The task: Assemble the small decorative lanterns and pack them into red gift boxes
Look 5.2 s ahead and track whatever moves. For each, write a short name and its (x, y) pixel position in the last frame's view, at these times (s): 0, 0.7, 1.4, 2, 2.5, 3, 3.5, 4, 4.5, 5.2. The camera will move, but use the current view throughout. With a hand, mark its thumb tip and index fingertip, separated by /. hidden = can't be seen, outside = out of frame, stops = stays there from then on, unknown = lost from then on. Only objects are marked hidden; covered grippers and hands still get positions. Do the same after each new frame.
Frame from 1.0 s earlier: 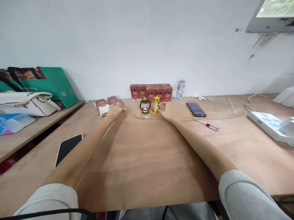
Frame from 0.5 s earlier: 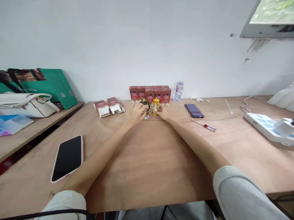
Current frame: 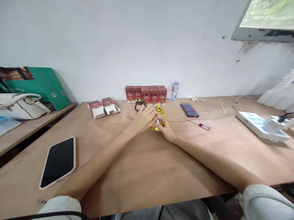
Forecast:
gold mini lantern: (159, 119) (159, 119) (151, 128) (150, 128) (151, 128) (148, 131) (148, 132) (156, 121) (173, 111) (170, 109)
left hand: (159, 116)/(156, 117) (158, 117)/(154, 120) (152, 110)/(143, 113) (153, 112)/(142, 116) (152, 110)/(139, 113) (156, 119)/(141, 118) (154, 115)/(139, 116) (142, 104)/(136, 109) (157, 114)/(157, 116) unknown
right hand: (154, 124)/(155, 118) (155, 121)/(158, 118) (148, 138)/(149, 127) (146, 138)/(149, 128) (147, 136)/(149, 126) (146, 142)/(146, 130) (146, 140)/(144, 129) (153, 123)/(154, 120) (171, 112)/(172, 110) (167, 109)/(165, 109)

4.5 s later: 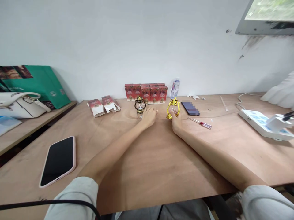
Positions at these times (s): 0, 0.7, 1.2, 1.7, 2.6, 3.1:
gold mini lantern: (173, 109) (170, 107) (160, 104) (161, 109) (160, 110) hidden
right hand: (171, 110)/(172, 108) (167, 107)/(166, 108) (158, 104)/(158, 106) (161, 108)/(159, 109) (163, 106)/(163, 108) unknown

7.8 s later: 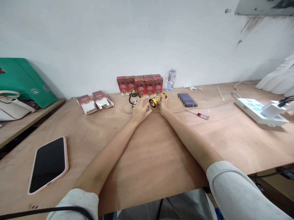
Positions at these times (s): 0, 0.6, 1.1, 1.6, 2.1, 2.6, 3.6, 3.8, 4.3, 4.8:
right hand: (163, 93)/(163, 96) (163, 93)/(162, 95) (158, 92)/(155, 97) stops

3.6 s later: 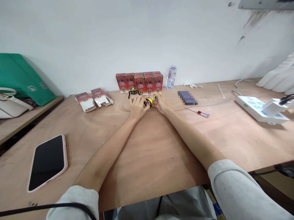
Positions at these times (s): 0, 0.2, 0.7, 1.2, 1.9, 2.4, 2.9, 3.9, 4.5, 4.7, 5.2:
gold mini lantern: (152, 100) (152, 100) (152, 100) (152, 100) (153, 100) (155, 98) (158, 97) (143, 95) stops
left hand: (146, 103)/(146, 103) (148, 103)/(146, 102) (148, 101)/(147, 101) (147, 102)/(146, 102) (148, 102)/(148, 102) (147, 103)/(146, 105) (142, 102)/(143, 104) (143, 112)/(143, 113) (136, 109)/(138, 106) (134, 108)/(137, 103) (131, 105)/(134, 103)
right hand: (155, 90)/(154, 96) (157, 89)/(153, 96) (157, 89)/(153, 96) (157, 89)/(154, 96) (157, 89)/(154, 96) (161, 89)/(158, 94) (164, 90)/(160, 93) (140, 94)/(148, 87) (140, 114)/(142, 113) (140, 114)/(142, 114) (144, 113)/(142, 114)

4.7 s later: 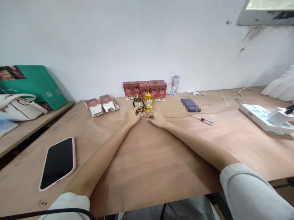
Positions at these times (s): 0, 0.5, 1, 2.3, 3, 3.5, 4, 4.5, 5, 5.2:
red gift box: (145, 90) (145, 90) (145, 90) (143, 81) (147, 120) (140, 116) (141, 116) (142, 120) (145, 118) (143, 116)
left hand: (139, 113)/(142, 109) (136, 111)/(139, 109) (136, 113)/(140, 114) (134, 109)/(136, 107) (141, 115)/(140, 112) (130, 111)/(132, 114) (131, 111)/(131, 115) (135, 115)/(134, 113) (142, 122)/(134, 111) (137, 115)/(132, 112)
right hand: (145, 120)/(147, 119) (148, 119)/(146, 120) (150, 111)/(148, 112) (143, 85)/(141, 71) (158, 117)/(157, 113) unknown

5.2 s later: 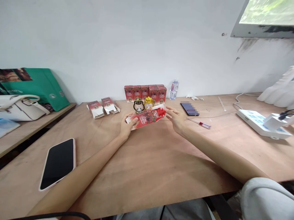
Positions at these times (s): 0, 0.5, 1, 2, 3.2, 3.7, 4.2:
red gift box: (144, 119) (132, 111) (138, 111) (142, 107) (142, 103) (137, 109) (136, 108)
red mini lantern: (161, 112) (173, 107) (170, 115) (162, 119) stops
left hand: (138, 118)/(133, 114) (123, 112)/(126, 113) (130, 115)/(122, 112) (145, 114)/(144, 101) (144, 116)/(142, 92) (140, 114)/(140, 103) (140, 115)/(136, 107)
right hand: (166, 111)/(167, 113) (180, 98)/(181, 100) (172, 106)/(172, 104) (145, 120)/(134, 93) (145, 115)/(144, 95) (144, 110)/(141, 94) (142, 109)/(144, 98)

